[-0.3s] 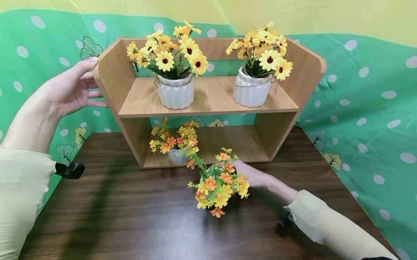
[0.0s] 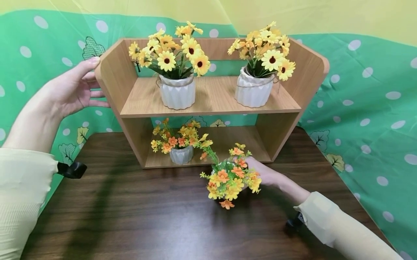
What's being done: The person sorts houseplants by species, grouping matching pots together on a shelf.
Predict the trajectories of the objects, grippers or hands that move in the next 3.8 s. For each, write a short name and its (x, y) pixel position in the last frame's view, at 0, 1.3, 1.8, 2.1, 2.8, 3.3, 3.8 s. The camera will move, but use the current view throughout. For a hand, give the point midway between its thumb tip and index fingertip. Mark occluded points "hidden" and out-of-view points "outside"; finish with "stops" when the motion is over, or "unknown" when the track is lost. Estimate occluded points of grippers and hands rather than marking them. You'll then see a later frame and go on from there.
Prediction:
small white pot of orange and yellow flowers with a tall sprig: (229, 178) (243, 144) (243, 142) stops
right hand: (238, 179) (253, 146) stops

